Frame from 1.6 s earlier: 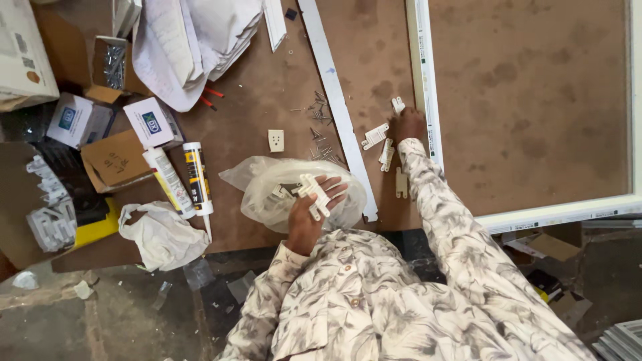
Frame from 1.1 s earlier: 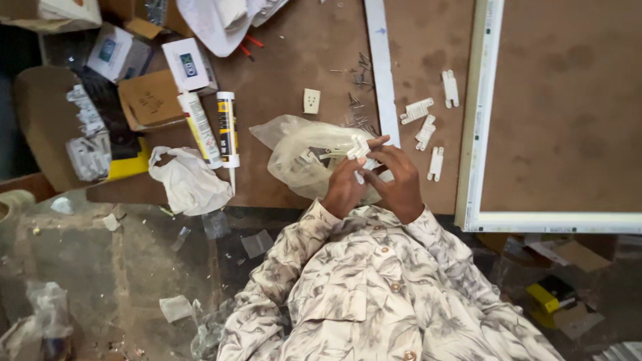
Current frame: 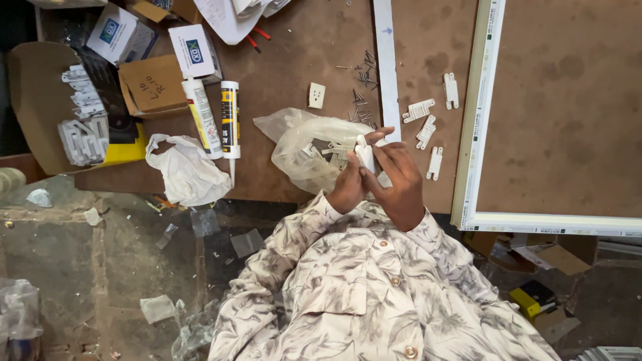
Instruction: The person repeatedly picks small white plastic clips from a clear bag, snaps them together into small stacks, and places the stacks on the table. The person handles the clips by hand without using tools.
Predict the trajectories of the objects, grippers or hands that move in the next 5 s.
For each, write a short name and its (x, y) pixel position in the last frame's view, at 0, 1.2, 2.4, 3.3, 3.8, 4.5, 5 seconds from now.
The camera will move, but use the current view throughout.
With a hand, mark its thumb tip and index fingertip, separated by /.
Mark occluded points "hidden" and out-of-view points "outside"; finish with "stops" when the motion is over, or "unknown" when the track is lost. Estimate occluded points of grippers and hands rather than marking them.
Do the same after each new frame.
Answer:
stack of white plastic clips: (364, 154) (366, 153) (365, 150) (352, 151) (367, 161) (364, 170) (367, 170)
left hand: (345, 152)/(388, 132) (345, 146)/(383, 129) (362, 152)/(360, 153) (343, 144)/(343, 153) (364, 169)/(358, 160) (362, 171)/(353, 175) (365, 170)/(361, 173)
right hand: (363, 171)/(374, 149) (364, 167)/(372, 146) (364, 159)/(370, 141) (376, 165)/(368, 152) (372, 181)/(370, 150) (365, 191)/(369, 158) (369, 191)/(371, 156)

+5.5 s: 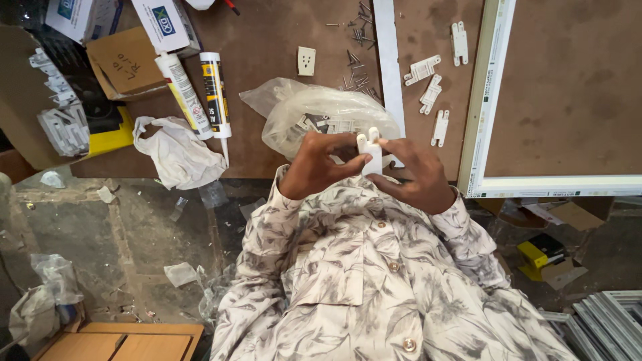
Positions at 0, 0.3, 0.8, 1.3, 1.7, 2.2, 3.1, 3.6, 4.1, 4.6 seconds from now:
stack of white plastic clips: (370, 153) (370, 155) (372, 162) (370, 134) (359, 133) (347, 132) (376, 118) (393, 110) (402, 104) (367, 119)
white plastic clip: (439, 128) (439, 128) (439, 128) (439, 128) (439, 128) (439, 128) (447, 118) (411, 115) hidden hidden
white plastic clip: hidden hidden hidden hidden (420, 43) (435, 4) (447, 18) stops
left hand: (367, 158)/(365, 146) (368, 160)/(362, 154) (370, 164)/(359, 168) (371, 137)/(361, 139) (371, 128)/(360, 108) (353, 139)/(348, 128) (365, 142)/(359, 130) (390, 110)/(394, 98) (383, 101)/(405, 87) (360, 115)/(366, 94)
right hand: (369, 179)/(381, 140) (369, 179)/(376, 143) (372, 189)/(375, 142) (366, 149)/(376, 131) (403, 61)/(419, 54) (422, 4)/outside (423, 119)/(452, 102) (397, 117)/(413, 96) (405, 131)/(411, 109) (413, 108)/(421, 101)

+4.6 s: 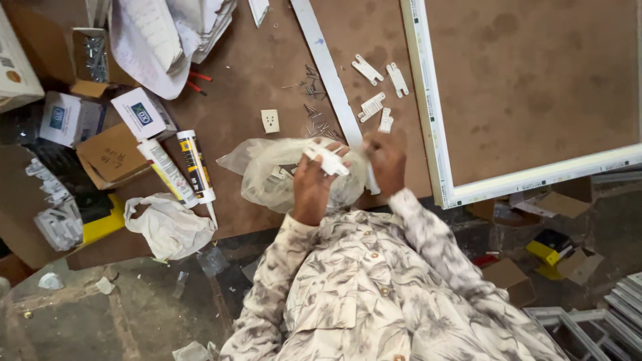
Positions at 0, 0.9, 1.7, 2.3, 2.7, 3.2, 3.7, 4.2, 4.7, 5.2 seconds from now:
stack of white plastic clips: (326, 158) (331, 154) (321, 161) (322, 148) (331, 137) (325, 147) (309, 147) (318, 145) (331, 150) (392, 120)
white plastic clip: (397, 79) (397, 79) (398, 86) (381, 102) hidden hidden hidden hidden hidden hidden
white plastic clip: (367, 69) (367, 69) (367, 69) (367, 69) (367, 69) (367, 69) (343, 85) hidden hidden hidden
left hand: (318, 157)/(321, 138) (313, 148)/(334, 141) (296, 154)/(318, 142) (299, 141)/(322, 131) (314, 134)/(336, 125) (291, 138)/(317, 126) (276, 143)/(298, 128) (294, 139)/(316, 127) (313, 131)/(341, 126) (323, 133)/(346, 127)
right hand: (364, 142)/(369, 134) (333, 171)/(341, 156) (395, 96)/(398, 83) (379, 112)/(388, 92) (333, 152)/(343, 124) (365, 70)/(374, 52) (348, 97)/(352, 76) (324, 169)/(320, 154) (329, 170)/(338, 138) (379, 128)/(408, 109)

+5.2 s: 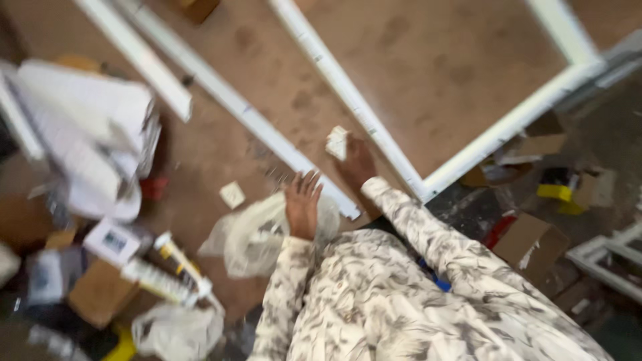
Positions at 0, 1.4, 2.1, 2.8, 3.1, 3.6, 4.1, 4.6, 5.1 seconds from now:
stack of white plastic clips: (337, 143) (336, 146) (342, 148) (340, 149) (341, 150) (357, 166) (356, 165) (353, 164) (348, 160)
left hand: (280, 183)/(301, 167) (292, 186)/(309, 178) (339, 126)/(340, 118) (334, 129)/(332, 118) (336, 134)/(333, 123) (362, 174)/(362, 143) (361, 170)/(356, 142) (353, 167)/(349, 139) (351, 167)/(347, 144)
right hand: (329, 156)/(346, 128) (329, 154)/(340, 124) (335, 158)/(343, 127) (334, 157)/(342, 126) (336, 159)/(343, 128) (353, 177)/(353, 134) (345, 172)/(347, 141) (341, 174)/(338, 140) (332, 152)/(343, 119)

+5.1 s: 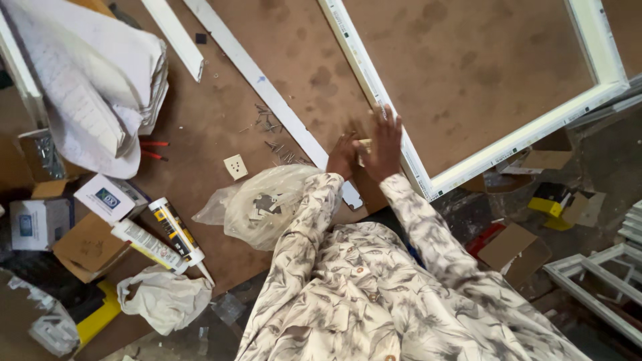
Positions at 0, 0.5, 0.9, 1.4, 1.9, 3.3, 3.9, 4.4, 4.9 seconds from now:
stack of white plastic clips: (362, 148) hidden hidden hidden hidden (332, 163) (265, 220) (262, 222) (255, 222)
left hand: (362, 156)/(362, 131) (360, 159)/(359, 135) (359, 158)/(357, 134) (347, 159)/(343, 134) (350, 159)/(343, 134) (351, 180)/(330, 160) (276, 225)/(267, 207) (275, 229)/(265, 212) (270, 227)/(260, 210)
right hand: (348, 138)/(366, 105) (338, 138)/(340, 128) (340, 126)/(355, 99) (328, 137)/(346, 107) (330, 139)/(346, 112) (335, 162)/(331, 137) (267, 219)/(259, 206) (294, 202)/(291, 198) (281, 218)/(280, 208)

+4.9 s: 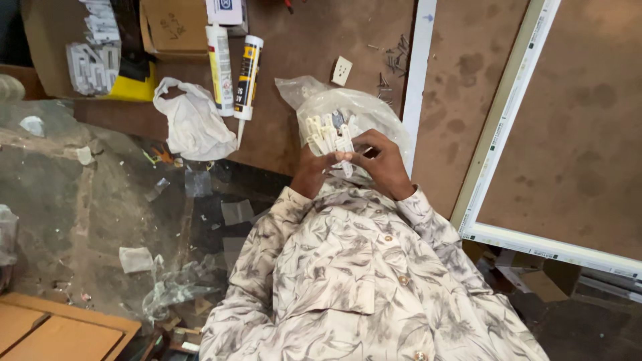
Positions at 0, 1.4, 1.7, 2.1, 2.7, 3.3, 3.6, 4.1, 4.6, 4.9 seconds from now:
stack of white plastic clips: (329, 140) (324, 132) (299, 126) (342, 136) (323, 130) (337, 130) (346, 136) (351, 141) (342, 140) (344, 138)
left hand: (340, 154)/(340, 135) (340, 144)/(338, 132) (325, 131)/(317, 122) (353, 152)/(355, 139) (334, 142)/(336, 122) (340, 134)/(341, 122) (354, 146)/(353, 131) (355, 153)/(353, 137) (349, 148)/(352, 142) (342, 152)/(349, 151)
right hand: (351, 156)/(355, 148) (344, 149)/(345, 135) (367, 131)/(370, 121) (356, 151)/(357, 134) (377, 132)/(383, 117) (371, 139)/(374, 126) (367, 137)/(368, 128) (366, 146)/(370, 141) (363, 140)/(363, 137) (360, 141)/(360, 131)

